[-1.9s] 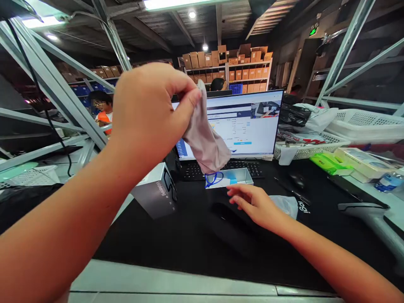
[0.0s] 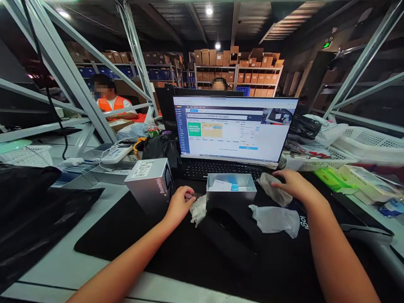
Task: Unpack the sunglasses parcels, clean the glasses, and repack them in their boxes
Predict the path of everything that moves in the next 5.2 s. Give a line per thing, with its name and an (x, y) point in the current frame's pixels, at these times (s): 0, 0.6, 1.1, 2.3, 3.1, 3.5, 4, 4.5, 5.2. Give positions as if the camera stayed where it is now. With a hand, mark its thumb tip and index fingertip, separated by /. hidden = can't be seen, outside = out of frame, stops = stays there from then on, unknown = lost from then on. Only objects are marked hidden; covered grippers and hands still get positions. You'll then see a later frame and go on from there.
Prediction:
translucent white plastic sleeve: (276, 220) (276, 220) (276, 220) (234, 189) (226, 182) (229, 183) (233, 176) (237, 183) (239, 205)
clear-framed glasses: hidden hidden hidden hidden hidden hidden hidden (321, 156) (264, 172)
small crumpled beige cloth: (199, 210) (196, 203) (205, 206) stops
left hand: (193, 197)/(194, 194) (195, 218)/(202, 212) (190, 208)/(194, 197) (231, 203)/(231, 184) (219, 185)/(217, 182) (227, 190)/(220, 178) (211, 171)/(212, 171) (215, 180)/(218, 176) (220, 214)/(226, 212)
right hand: (273, 181)/(273, 175) (262, 184)/(260, 175) (263, 183)/(260, 175) (242, 198)/(227, 195) (253, 179)/(247, 175) (251, 187)/(245, 186) (251, 178)/(245, 173) (340, 157)/(339, 159) (284, 171)/(281, 170)

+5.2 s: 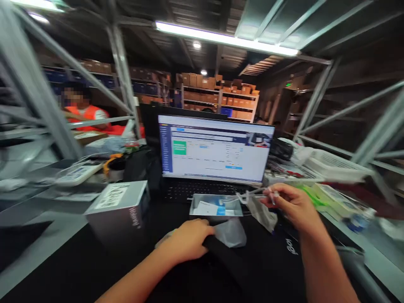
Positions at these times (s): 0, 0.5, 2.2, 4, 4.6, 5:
translucent white plastic sleeve: (229, 232) (224, 230) (214, 226) stops
clear-framed glasses: (254, 197) (233, 204) (207, 217) (204, 205) (205, 202) (204, 200)
left hand: (207, 247)/(215, 243) (216, 257)/(208, 235) (207, 211)/(200, 213) (200, 206)/(198, 200) (194, 198)/(190, 197) (193, 194)/(191, 195)
right hand: (273, 196)/(269, 195) (252, 197)/(251, 196) (224, 245)/(208, 238) (303, 176)/(300, 176) (266, 180)/(271, 178) (280, 178)/(281, 178)

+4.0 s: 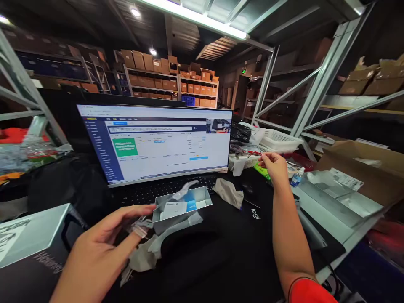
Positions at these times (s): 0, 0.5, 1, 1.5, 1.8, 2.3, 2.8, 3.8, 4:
clear-framed glasses: (158, 215) (159, 210) (157, 209) (155, 205) (148, 216) (164, 218) (164, 215) (174, 216) (173, 216)
light grey cleaning cloth: (239, 166) (234, 166) (235, 168) (181, 211) (162, 225) (180, 228) (180, 225) (179, 240) (178, 239)
left hand: (150, 219)/(149, 211) (141, 211)/(137, 211) (139, 207)/(139, 208) (151, 217)/(142, 226) (142, 223)/(140, 228) (159, 235)/(149, 238) (163, 237)/(158, 236) (173, 245)/(166, 231) (169, 239)/(165, 232)
right hand: (257, 155)/(255, 156) (230, 165)/(233, 162) (241, 161)/(242, 161) (193, 190)/(191, 192) (169, 235)/(166, 238) (158, 248)/(169, 235) (163, 241)/(194, 230) (163, 258)/(171, 245) (156, 266)/(172, 247)

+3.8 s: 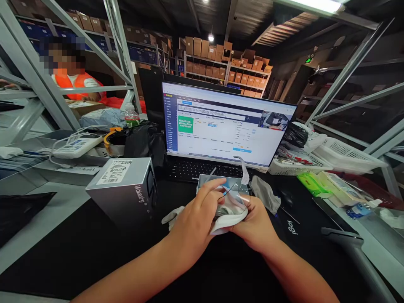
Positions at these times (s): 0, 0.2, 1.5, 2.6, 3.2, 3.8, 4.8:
clear-framed glasses: (229, 195) (229, 195) (229, 188) (214, 194) (216, 194) (218, 192) (224, 190)
light grey cleaning cloth: (229, 217) (230, 217) (241, 194) (263, 220) (260, 205) (288, 201) (226, 203)
left hand: (222, 219)/(224, 206) (221, 213)/(223, 206) (215, 207)/(234, 182) (204, 197)/(216, 171) (203, 197)/(214, 173) (203, 195)/(214, 181) (209, 201)/(220, 177)
right hand: (218, 226)/(225, 219) (216, 230)/(226, 221) (245, 193)/(254, 203) (268, 184)/(271, 196) (257, 179)/(265, 189) (287, 166)/(285, 180) (231, 212)/(232, 215)

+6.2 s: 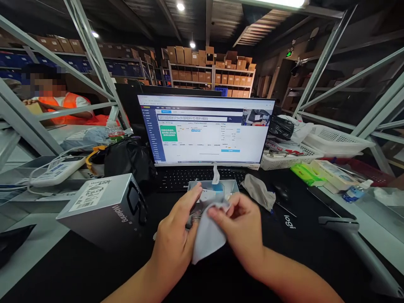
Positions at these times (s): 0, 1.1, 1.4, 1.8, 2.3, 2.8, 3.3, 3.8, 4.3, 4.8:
clear-framed glasses: (207, 202) (206, 218) (205, 217) (199, 207) (208, 210) (204, 207) (201, 223) (202, 217) (190, 221) (198, 213)
light grey cleaning cloth: (210, 229) (274, 192) (234, 213) (216, 209) (224, 218) (224, 230) (210, 243) (222, 244) (206, 255) (253, 231)
left hand: (197, 216)/(200, 188) (184, 217)/(201, 196) (188, 217)/(200, 195) (192, 223)/(204, 200) (193, 214)/(204, 194) (184, 211)/(190, 185) (192, 222)/(198, 192) (195, 218)/(196, 187) (189, 216)/(193, 186) (170, 214)/(187, 191)
right hand: (207, 211)/(228, 220) (282, 182)/(304, 181) (238, 210)/(234, 206) (210, 236)/(190, 232) (233, 196)/(217, 189) (224, 185)/(228, 177) (209, 226)/(204, 218) (208, 223)/(203, 226) (200, 233)/(197, 231) (241, 212)/(238, 208)

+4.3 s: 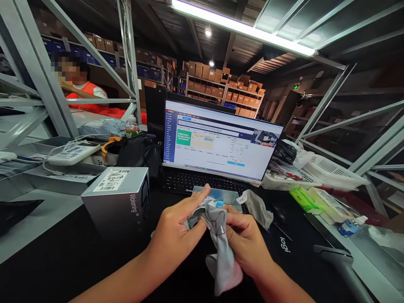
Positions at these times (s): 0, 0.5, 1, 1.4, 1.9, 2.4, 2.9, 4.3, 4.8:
clear-framed glasses: (207, 217) (213, 212) (211, 219) (205, 218) (226, 198) (218, 200) (220, 206) (232, 199) (227, 205)
light grey cleaning cloth: (221, 248) (260, 236) (229, 250) (210, 248) (220, 217) (224, 223) (225, 225) (234, 234) (218, 236)
left hand: (205, 214)/(212, 187) (189, 209)/(208, 191) (200, 220)/(207, 206) (201, 214)/(209, 204) (190, 206)/(192, 190) (209, 230)/(213, 201) (207, 226)/(216, 204) unknown
right hand: (218, 228)/(213, 227) (252, 218)/(247, 214) (229, 248)/(215, 227) (215, 232)/(214, 231) (230, 211)/(230, 201) (219, 224)/(216, 229) (217, 227)/(217, 238) (245, 210)/(233, 208) (210, 230)/(213, 221)

